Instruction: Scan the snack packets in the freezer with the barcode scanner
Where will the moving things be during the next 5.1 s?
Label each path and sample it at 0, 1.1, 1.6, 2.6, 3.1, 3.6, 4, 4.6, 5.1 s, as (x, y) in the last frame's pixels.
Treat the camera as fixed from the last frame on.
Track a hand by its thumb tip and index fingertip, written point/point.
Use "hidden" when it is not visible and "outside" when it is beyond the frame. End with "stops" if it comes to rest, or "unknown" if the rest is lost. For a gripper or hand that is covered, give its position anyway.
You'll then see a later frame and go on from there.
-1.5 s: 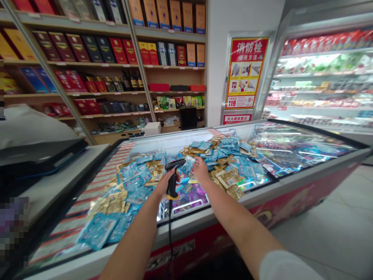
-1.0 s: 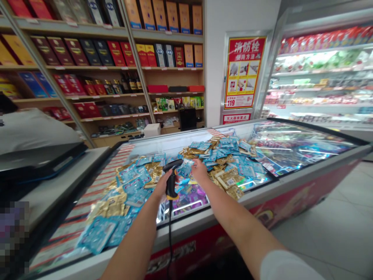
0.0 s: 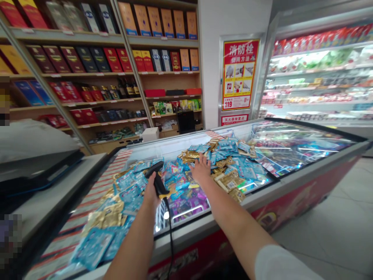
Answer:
black and yellow barcode scanner: (158, 179) (164, 182) (164, 182) (170, 186) (167, 184) (165, 183) stops
left hand: (156, 174)/(160, 172) (165, 174)/(170, 176) (165, 174)/(171, 174) (172, 176)/(177, 184) (168, 175)/(176, 177) (164, 175)/(170, 175) (158, 174)/(163, 174) (159, 174)/(164, 174) (162, 174)/(166, 173)
right hand: (191, 166)/(196, 160) (184, 175)/(189, 170) (185, 178)/(188, 165) (193, 169)/(191, 165) (183, 177)/(181, 176) (193, 165)/(195, 156) (199, 163)/(208, 152) (201, 160)/(203, 152) (197, 164)/(195, 157)

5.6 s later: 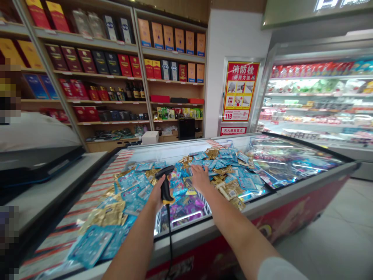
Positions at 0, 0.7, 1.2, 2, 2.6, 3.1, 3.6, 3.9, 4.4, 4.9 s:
blue snack packet: hidden hidden (185, 177) (191, 169) (188, 172) (188, 171) (189, 171) (189, 170) hidden hidden
right hand: (193, 178)/(187, 170) (187, 179)/(188, 174) (184, 182)/(189, 176) (194, 173)/(195, 167) (194, 174)/(193, 169) (193, 174)/(193, 169) (194, 174)/(194, 169) (194, 173)/(194, 169) (181, 182)/(179, 180) (196, 171)/(199, 166)

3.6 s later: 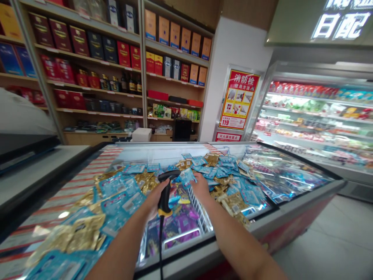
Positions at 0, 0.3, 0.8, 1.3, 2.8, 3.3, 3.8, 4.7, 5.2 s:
blue snack packet: hidden hidden hidden hidden (181, 181) (184, 178) (188, 174) hidden hidden
right hand: (192, 181)/(192, 176) (192, 181)/(193, 175) (178, 191)/(175, 188) (195, 179)/(198, 173) (179, 191)/(186, 178) (187, 184)/(191, 175) (193, 179)/(193, 171) (179, 189)/(175, 185) (206, 176)/(212, 170)

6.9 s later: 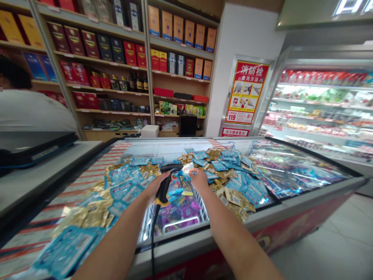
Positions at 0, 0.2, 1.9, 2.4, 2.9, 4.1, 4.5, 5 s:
blue snack packet: hidden hidden hidden hidden hidden hidden (226, 162) (174, 165)
gold snack packet with white label: (235, 198) (235, 198) hidden (223, 199) (222, 179) hidden hidden hidden
right hand: (190, 173)/(189, 172) (190, 173)/(188, 173) (202, 184)/(202, 172) (223, 215)/(231, 192) (209, 186)/(223, 174) (266, 183)/(268, 184) (231, 159)/(231, 158) (170, 169)/(167, 169)

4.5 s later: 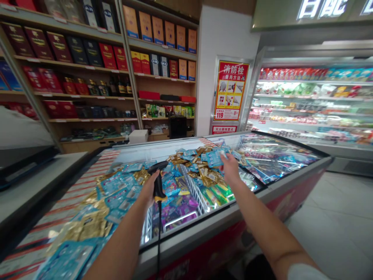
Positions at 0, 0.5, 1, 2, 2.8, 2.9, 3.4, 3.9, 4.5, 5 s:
blue snack packet: (217, 158) (168, 167) (174, 173) (174, 173) hidden hidden hidden hidden hidden hidden
blue snack packet: hidden hidden hidden hidden hidden hidden (256, 169) (240, 152) (177, 171) (177, 172)
left hand: (160, 171)/(163, 172) (157, 171)/(161, 174) (157, 171)/(162, 174) (163, 174)/(167, 177) (167, 176)/(173, 177) (166, 175)/(173, 175) (167, 175)/(171, 175) (167, 175)/(171, 176) (162, 173)/(165, 179) (164, 174)/(168, 179)
right hand: (221, 155)/(222, 154) (165, 171)/(161, 172) (178, 170)/(178, 172) (178, 174)/(177, 170) (169, 179)/(172, 176) (173, 173)/(174, 169) (254, 169)/(264, 168) (240, 154)/(241, 153) (181, 171)/(180, 170) (179, 172)/(179, 169)

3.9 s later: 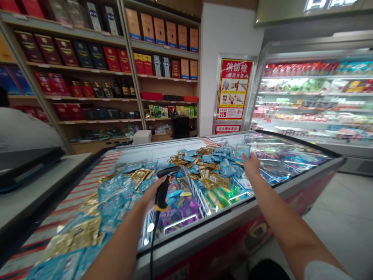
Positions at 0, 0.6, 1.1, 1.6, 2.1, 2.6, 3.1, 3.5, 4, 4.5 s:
blue snack packet: (242, 152) (178, 172) (177, 173) hidden hidden hidden hidden hidden hidden hidden
left hand: (167, 177)/(171, 177) (161, 175)/(165, 181) (164, 175)/(168, 181) (168, 176)/(174, 180) (166, 176)/(171, 180) (165, 176)/(171, 179) (158, 175)/(165, 176) (162, 176)/(168, 180) stops
right hand: (243, 154)/(243, 153) (181, 172)/(180, 171) (180, 173)/(180, 170) (167, 180)/(169, 180) (204, 175)/(207, 170) (209, 173)/(206, 169) unknown

